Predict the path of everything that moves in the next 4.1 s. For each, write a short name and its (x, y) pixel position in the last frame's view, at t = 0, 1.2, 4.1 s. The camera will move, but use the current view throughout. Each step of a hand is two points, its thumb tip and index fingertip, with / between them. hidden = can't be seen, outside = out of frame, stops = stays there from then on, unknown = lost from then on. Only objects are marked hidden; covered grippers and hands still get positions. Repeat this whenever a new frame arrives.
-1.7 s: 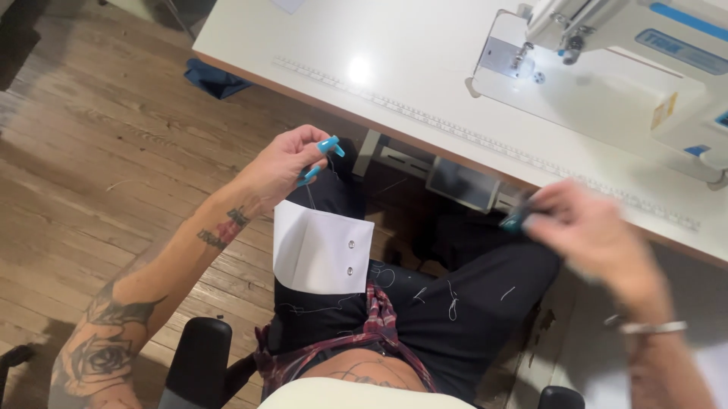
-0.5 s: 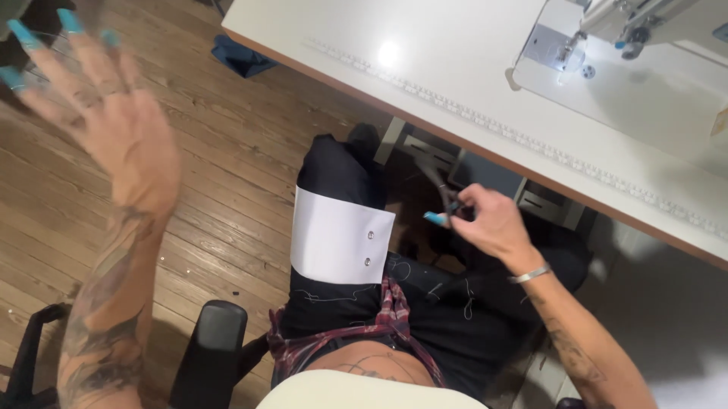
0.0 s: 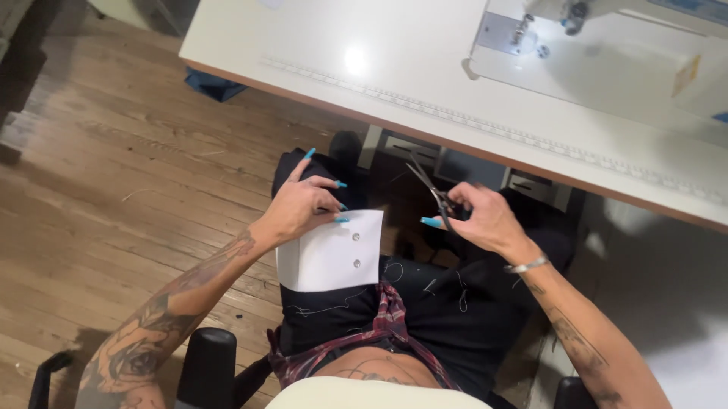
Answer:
black-handled scissors: (437, 197) (369, 195) (637, 107)
small white fabric piece with two eyelets: (330, 250) (305, 240) outside
left hand: (341, 216)/(341, 211) (256, 159)/(263, 176) outside
right hand: (436, 224)/(450, 204) (389, 219)/(408, 194) (516, 70)/(526, 49)

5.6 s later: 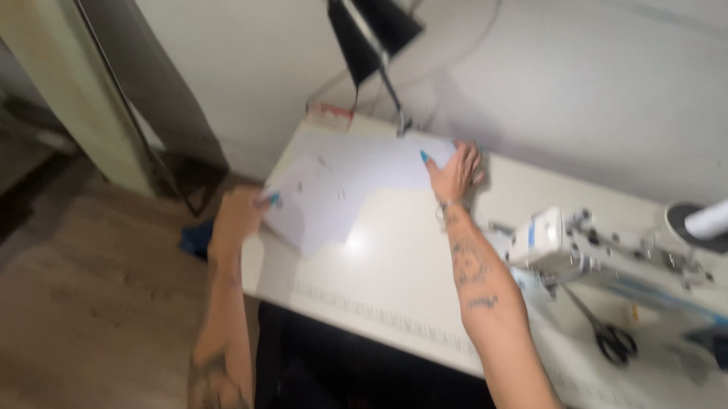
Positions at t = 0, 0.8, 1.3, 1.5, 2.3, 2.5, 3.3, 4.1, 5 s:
small white fabric piece with two eyelets: (315, 201) (141, 236) (266, 335) (335, 390) (448, 328) (436, 336) (466, 316) (477, 315) (481, 312)
long white fabric strip: (404, 162) (401, 151) (380, 312) (385, 295) (404, 294) (395, 296) (402, 300) (409, 298) (402, 297)
left hand: (270, 204)/(267, 204) (142, 267)/(152, 250) unknown
right hand: (428, 164)/(457, 150) (419, 184)/(420, 163) (417, 293)/(427, 285) (438, 305)/(452, 297) (474, 334)/(506, 313) (493, 354)/(532, 360) (446, 355)/(435, 355) (470, 374)/(500, 336) (452, 353)/(479, 317)

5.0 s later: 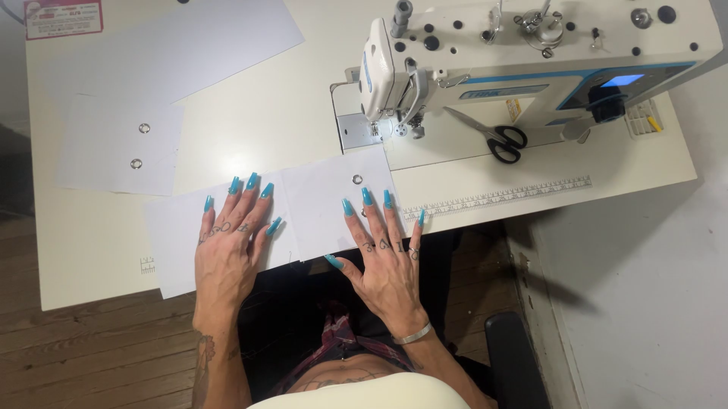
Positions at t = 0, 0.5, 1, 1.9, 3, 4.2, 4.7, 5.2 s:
left hand: (274, 225)/(271, 192) (278, 214)/(280, 182) (366, 187)/(379, 152) (317, 149)/(307, 111) (286, 212)/(276, 174) (285, 214)/(280, 176) (285, 214)/(283, 179) unknown
right hand: (329, 261)/(345, 209) (329, 262)/(346, 210) (332, 261)/(347, 217) (331, 260)/(348, 211) (398, 265)/(390, 218) (429, 237)/(421, 193) (411, 253)/(396, 214) (407, 257)/(395, 215)

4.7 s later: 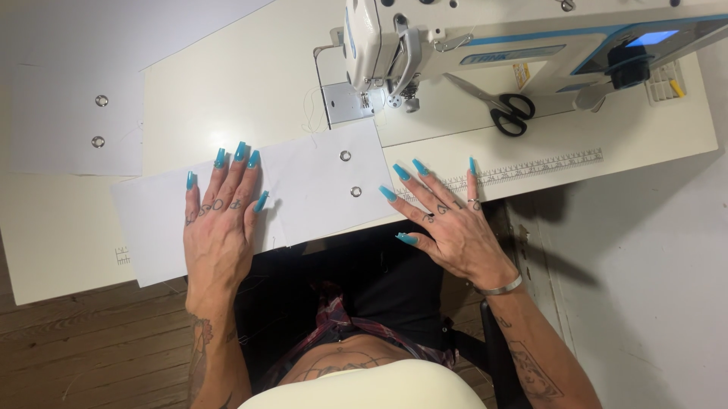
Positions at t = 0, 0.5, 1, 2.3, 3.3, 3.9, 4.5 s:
small white fabric piece with two eyelets: (329, 181) (329, 181) (329, 181) (329, 181) (326, 167) (324, 159) (324, 159)
long white fabric strip: (254, 203) (254, 203) (254, 203) (254, 203) (249, 186) stops

